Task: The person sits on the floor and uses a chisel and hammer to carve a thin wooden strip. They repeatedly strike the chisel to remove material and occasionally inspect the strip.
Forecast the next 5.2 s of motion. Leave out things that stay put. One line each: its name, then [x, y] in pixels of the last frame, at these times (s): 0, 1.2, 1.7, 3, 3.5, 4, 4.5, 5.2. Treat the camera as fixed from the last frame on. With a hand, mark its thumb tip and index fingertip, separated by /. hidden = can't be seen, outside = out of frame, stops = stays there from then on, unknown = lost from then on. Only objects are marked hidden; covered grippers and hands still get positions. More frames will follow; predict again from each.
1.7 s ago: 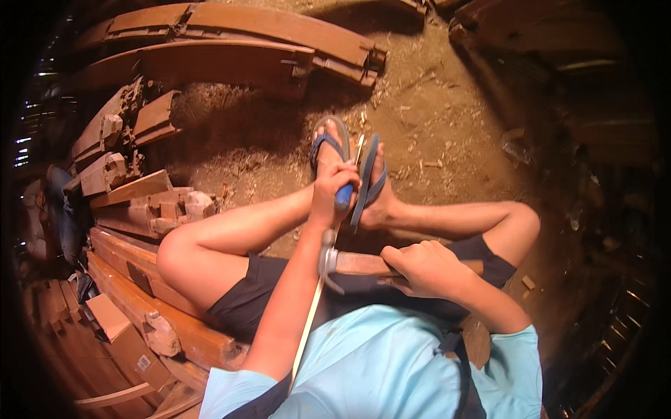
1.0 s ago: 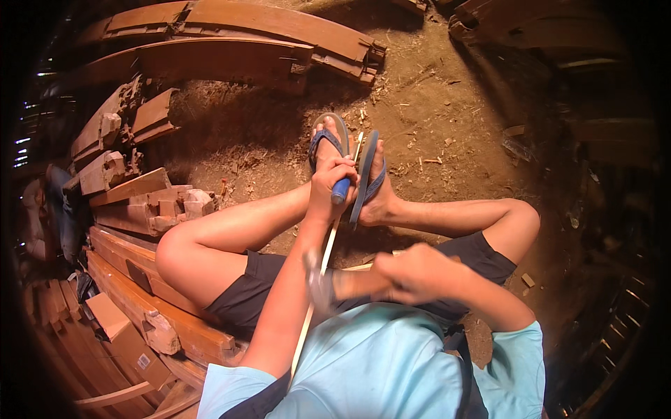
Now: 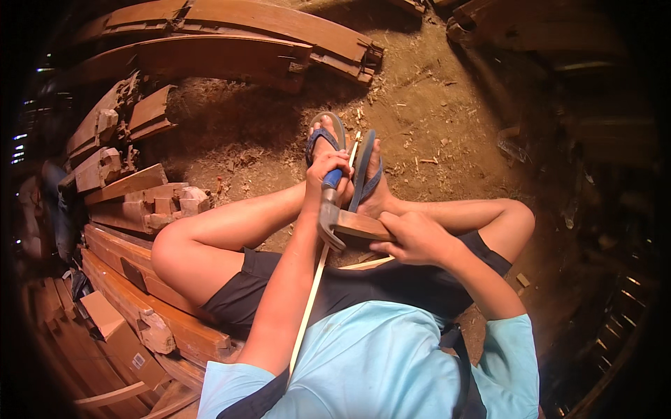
claw hammer with wooden handle: [365, 226] [398, 201] [435, 151] [439, 174] stops
chisel with blue handle: [334, 174] [316, 152] [312, 145] [302, 120] [274, 92] [280, 108] [306, 149] [308, 146]
thin pale wooden strip: [324, 255] [324, 255] [324, 255] [326, 232] [412, 137] [474, 174] [396, 231] [396, 232]
left hand: [347, 172]/[347, 168] [333, 154]/[328, 150] [326, 148]/[320, 144] [314, 121]/[305, 111] [277, 94]/[267, 78] [275, 109]/[266, 94] [325, 151]/[320, 140] [322, 148]/[314, 137]
right hand: [374, 249]/[386, 231] [401, 241]/[407, 224] [419, 168]/[427, 155] [320, 227]/[316, 235] [433, 118]/[422, 121] [492, 195]/[483, 174] [407, 254]/[410, 236] [402, 260]/[407, 237]

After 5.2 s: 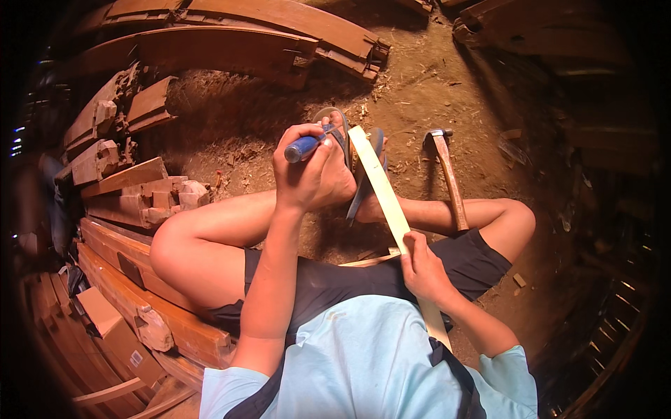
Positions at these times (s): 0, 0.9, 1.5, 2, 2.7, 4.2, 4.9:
claw hammer with wooden handle: [449, 176] [449, 176] [449, 176] [445, 162] [448, 172] [444, 288] [428, 309]
chisel with blue handle: [312, 141] [310, 138] [318, 140] [328, 160] [388, 237] stops
thin pale wooden strip: [401, 230] [393, 225] [392, 219] stops
left hand: [327, 144]/[319, 133] [325, 138]/[317, 129] [332, 142]/[326, 132] [340, 164]/[334, 151] [396, 251]/[401, 233] [395, 246]/[399, 232] [394, 242]/[396, 232]
right hand: [404, 258]/[409, 235] [385, 233]/[389, 214] [425, 187]/[438, 170] [438, 162]/[442, 160] [450, 170]/[452, 173] [465, 313]/[464, 283] [445, 334]/[459, 305]

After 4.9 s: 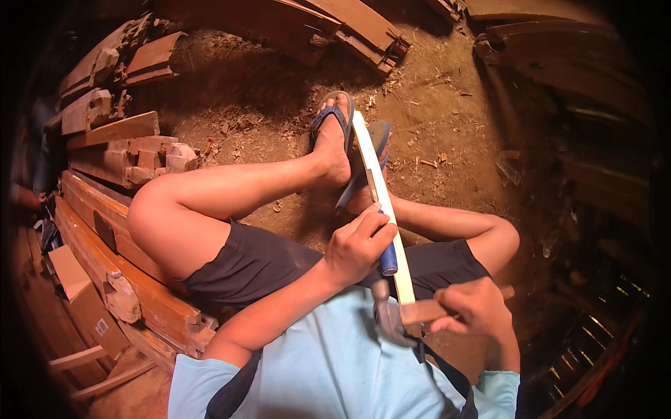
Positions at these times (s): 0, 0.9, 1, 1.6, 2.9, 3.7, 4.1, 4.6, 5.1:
claw hammer with wooden handle: [425, 311] [428, 300] [430, 299] [431, 313] [427, 321] [438, 307] [420, 291] [415, 301] [382, 285]
chisel with blue handle: [384, 230] [386, 224] [387, 224] [378, 221] [380, 224] [371, 224] [357, 210] [362, 213] [369, 216]
left hand: [387, 237]/[391, 227] [389, 229]/[394, 221] [389, 229]/[394, 220] [386, 229]/[389, 221] [386, 236]/[389, 226] [382, 226]/[380, 216] [378, 207]/[371, 196] [377, 122]/[377, 127] [369, 113]/[371, 127]
right hand: [428, 337]/[444, 311] [428, 329]/[452, 307] [427, 325]/[452, 303] [424, 329]/[452, 304] [422, 341]/[433, 315] [412, 309]/[424, 296] [405, 281]/[403, 266] [399, 274]/[389, 246] [389, 274]/[388, 255]

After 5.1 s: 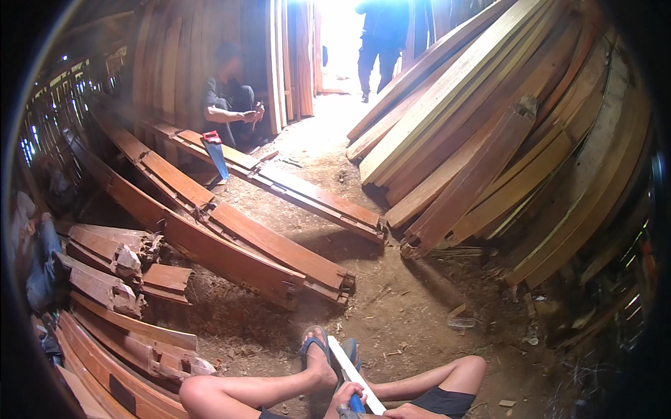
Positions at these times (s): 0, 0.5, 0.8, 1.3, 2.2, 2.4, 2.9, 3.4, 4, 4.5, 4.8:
claw hammer with wooden handle: [362, 416] [380, 418] outside [404, 416] outside outside [398, 418] outside outside outside outside
left hand: [334, 339]/[339, 347] [376, 405]/[362, 403] [377, 406]/[365, 402] [379, 402]/[366, 400] [371, 394]/[360, 396] [370, 392]/[360, 392] stops
right hand: outside/[377, 417] outside/[377, 415] outside outside outside outside outside outside outside stops

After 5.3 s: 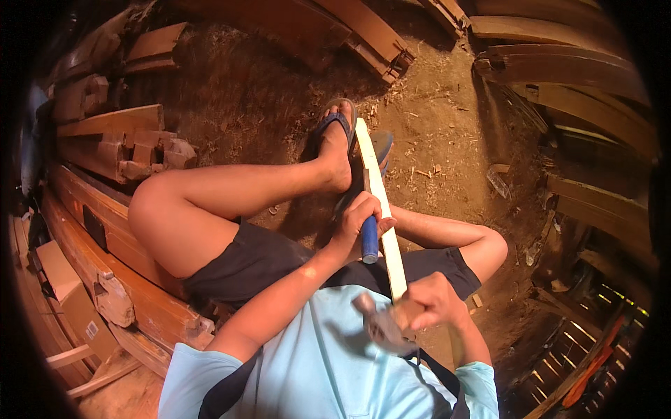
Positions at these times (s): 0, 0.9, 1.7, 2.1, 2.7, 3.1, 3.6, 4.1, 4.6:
claw hammer with wooden handle: [404, 314] [398, 296] [401, 305] [403, 281] [402, 283] [408, 303] [391, 280] [401, 274] [379, 244]
chisel with blue handle: [369, 222] [366, 219] [369, 220] [370, 215] [373, 219] [370, 218] [363, 213] [363, 212] [363, 204]
left hand: [395, 222]/[377, 219] [390, 217]/[374, 215] [393, 217]/[376, 214] [393, 214]/[377, 211] [392, 220]/[377, 216] [388, 218]/[375, 214] [385, 213]/[372, 208] [384, 213]/[371, 208] [388, 206]/[377, 202]
right hand: [402, 316]/[419, 295] [395, 318]/[420, 299] [401, 322]/[421, 301] [399, 298]/[421, 285] [399, 310]/[418, 292] [406, 315]/[420, 300] [401, 300]/[417, 290] [400, 295]/[412, 287] [411, 285]/[407, 264]

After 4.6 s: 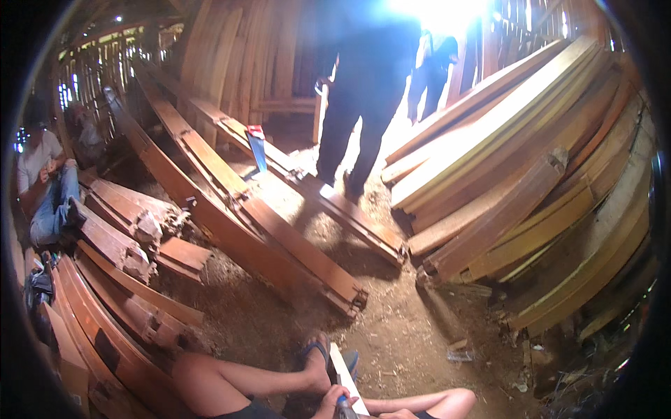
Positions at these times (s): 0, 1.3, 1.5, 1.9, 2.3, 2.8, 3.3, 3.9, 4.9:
claw hammer with wooden handle: [351, 414] outside outside outside outside outside outside hidden outside
chisel with blue handle: [342, 399] [346, 402] [344, 404] [338, 405] [313, 395] [311, 395] [327, 402] [331, 400] [340, 397]
left hand: [362, 398]/[353, 396] [359, 399]/[351, 397] [357, 400]/[350, 397] [352, 398]/[347, 397] [328, 342]/[333, 348] [339, 361]/[328, 340] [340, 399]/[337, 398] [338, 372]/[334, 375] [353, 395]/[345, 393]

